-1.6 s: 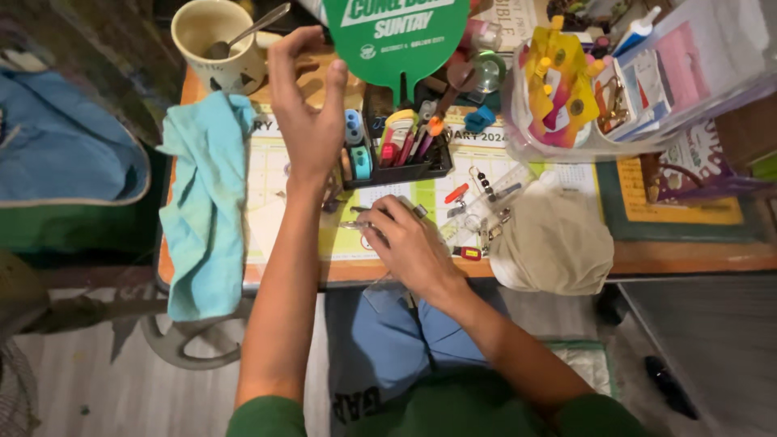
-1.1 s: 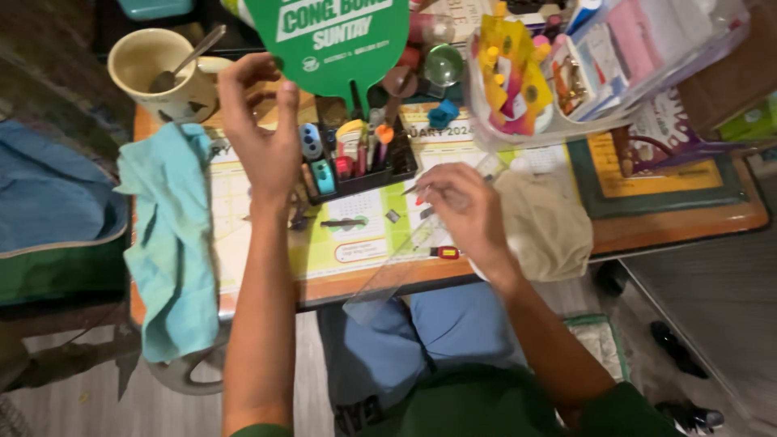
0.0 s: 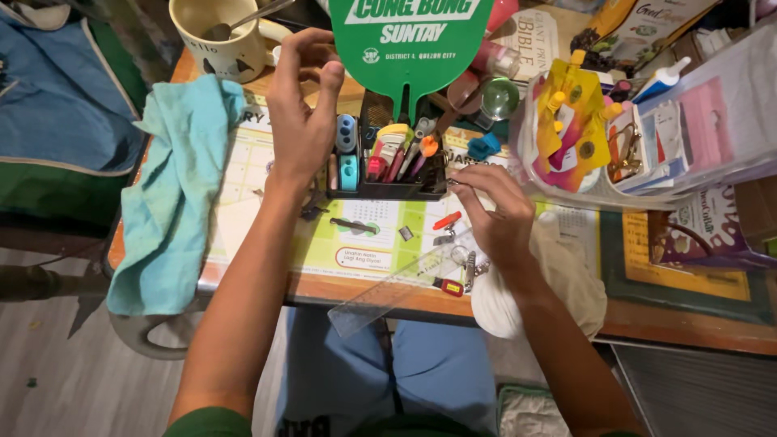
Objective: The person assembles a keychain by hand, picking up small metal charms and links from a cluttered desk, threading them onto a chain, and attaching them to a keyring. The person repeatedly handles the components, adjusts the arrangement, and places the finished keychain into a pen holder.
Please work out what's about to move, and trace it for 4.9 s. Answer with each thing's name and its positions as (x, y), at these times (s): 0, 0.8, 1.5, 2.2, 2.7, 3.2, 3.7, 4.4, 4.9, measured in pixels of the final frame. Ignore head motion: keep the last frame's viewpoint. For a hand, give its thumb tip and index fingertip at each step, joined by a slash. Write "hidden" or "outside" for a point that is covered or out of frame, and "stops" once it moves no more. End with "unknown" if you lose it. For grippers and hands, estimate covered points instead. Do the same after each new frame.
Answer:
hair clip with green heart: (452, 182) (444, 186) (455, 171) (437, 190) (423, 196) (423, 197) (423, 197) (420, 189) (420, 189)
left hand: (339, 61)/(329, 39) (345, 63)/(335, 43) (347, 63)/(337, 41) (351, 69)/(344, 48) (350, 69)/(341, 49) (350, 69)/(343, 51) (350, 69)/(343, 51) (311, 57)/(328, 40) (311, 59)/(331, 42)
right hand: (458, 184)/(459, 176) (463, 186)/(464, 177) (459, 184)/(457, 162) (447, 190)/(449, 175) (433, 193)/(434, 180) (431, 197)/(432, 186) (431, 197)/(430, 185) (375, 262)/(371, 237) (368, 245)/(365, 230)

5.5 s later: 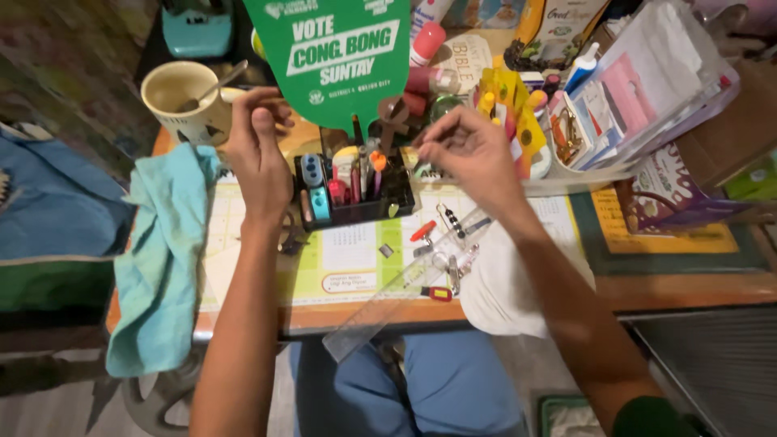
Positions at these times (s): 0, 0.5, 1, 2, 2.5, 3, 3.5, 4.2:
black hair clip with mint green ornament: (418, 159) (411, 160) (406, 171) (396, 197) (396, 205) stops
left hand: (260, 105)/(275, 95) (271, 111)/(277, 102) (278, 109)/(279, 101) (284, 111)/(273, 99) (284, 111)/(278, 100) (285, 112)/(277, 100) (280, 112)/(276, 102) (270, 109)/(278, 105)
right hand: (424, 148)/(431, 138) (425, 152)/(415, 146) (416, 156)/(407, 153) (399, 182)/(394, 176) (399, 190)/(397, 187) (395, 194)/(393, 191) (399, 199)/(394, 181) (411, 253)/(410, 248)

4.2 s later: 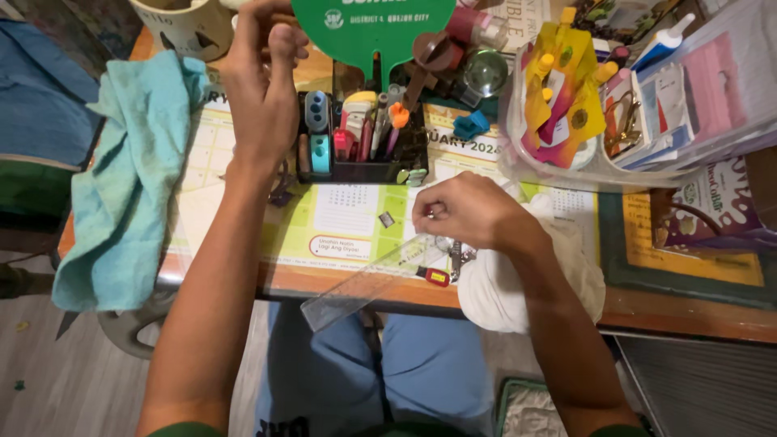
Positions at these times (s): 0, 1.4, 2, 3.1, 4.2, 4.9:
red-orange hair clip: (430, 204) (430, 204) (450, 153) (421, 112) hidden hidden
lavender hair clip: hidden hidden hidden hidden (276, 164) (419, 208)
left hand: (283, 21)/(294, 16) (282, 18)/(293, 16) (286, 22)/(296, 10) (285, 28)/(295, 16) (262, 160)/(263, 144) (407, 217)/(421, 185)
right hand: (423, 228)/(422, 221) (455, 169)/(450, 163) (462, 154)/(463, 141) (445, 130)/(437, 118) (455, 123)/(443, 104) (425, 215)/(411, 204)

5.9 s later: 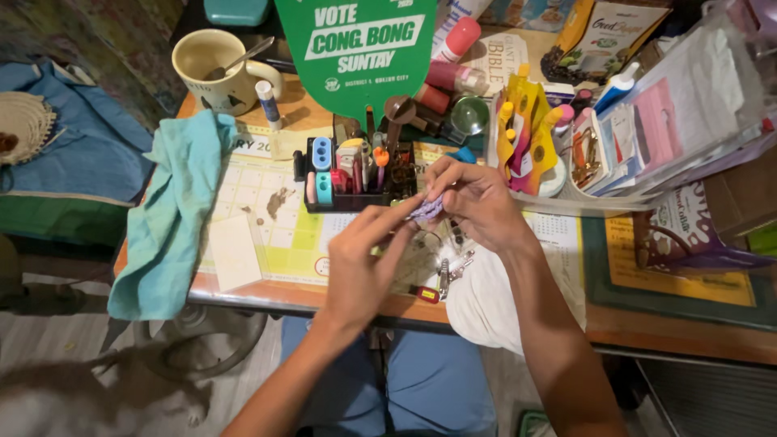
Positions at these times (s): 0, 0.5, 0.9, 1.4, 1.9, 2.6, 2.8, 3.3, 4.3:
black beaded hair clip: (456, 231) (456, 231) (456, 231) (456, 231) (441, 180) (412, 144) (416, 149) (419, 141) (439, 180)
lavender hair clip: (427, 209) (359, 114) (363, 116) (367, 118) hidden hidden hidden hidden hidden
left hand: (413, 227)/(418, 190) (331, 113)/(351, 87) (348, 132)/(381, 124) (361, 132)/(379, 97) (354, 108)/(357, 97) (339, 97)/(341, 93) (340, 98)/(342, 95) stops
right hand: (448, 195)/(435, 190) (439, 175)/(433, 172) (449, 183)/(449, 174) (447, 211)/(457, 206) (455, 170)/(459, 163) (423, 131)/(430, 119) (423, 132)/(427, 117) (414, 138)/(418, 127) (438, 164)/(442, 147)

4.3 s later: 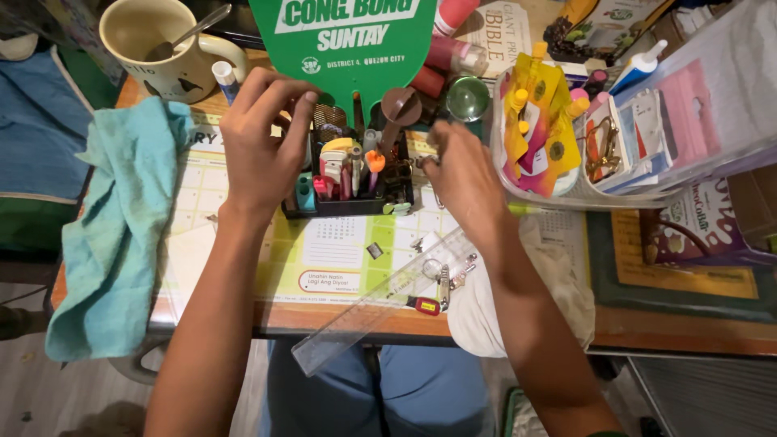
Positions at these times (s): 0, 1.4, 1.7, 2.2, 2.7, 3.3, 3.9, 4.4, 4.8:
right hand: (429, 158)/(433, 138) (399, 149)/(394, 129) (398, 146)/(396, 128) (397, 140)/(389, 119) (432, 101)/(441, 85) (409, 118)/(397, 112) (404, 153)/(401, 145) (405, 145)/(396, 133) (398, 152)/(403, 153)

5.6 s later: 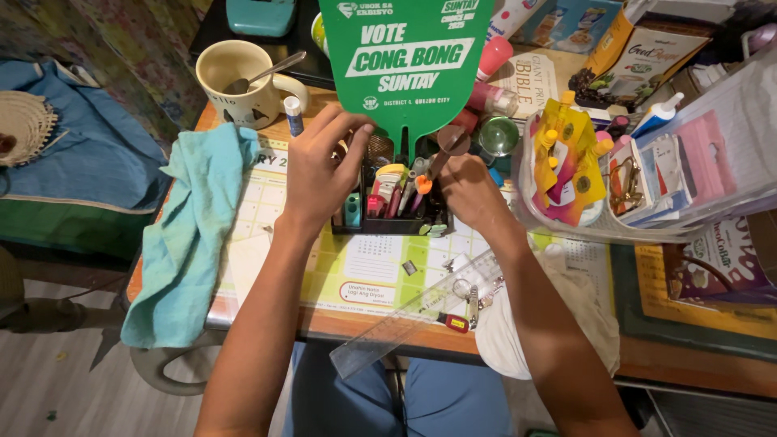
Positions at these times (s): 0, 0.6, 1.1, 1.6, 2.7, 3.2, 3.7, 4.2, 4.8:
right hand: (443, 176)/(442, 171) (497, 128)/(464, 140) (490, 134)/(430, 129) (443, 203)/(446, 178) (442, 200)/(440, 186) (445, 203)/(440, 191) (442, 201)/(439, 174) (437, 193)/(436, 173) (443, 191)/(440, 179)

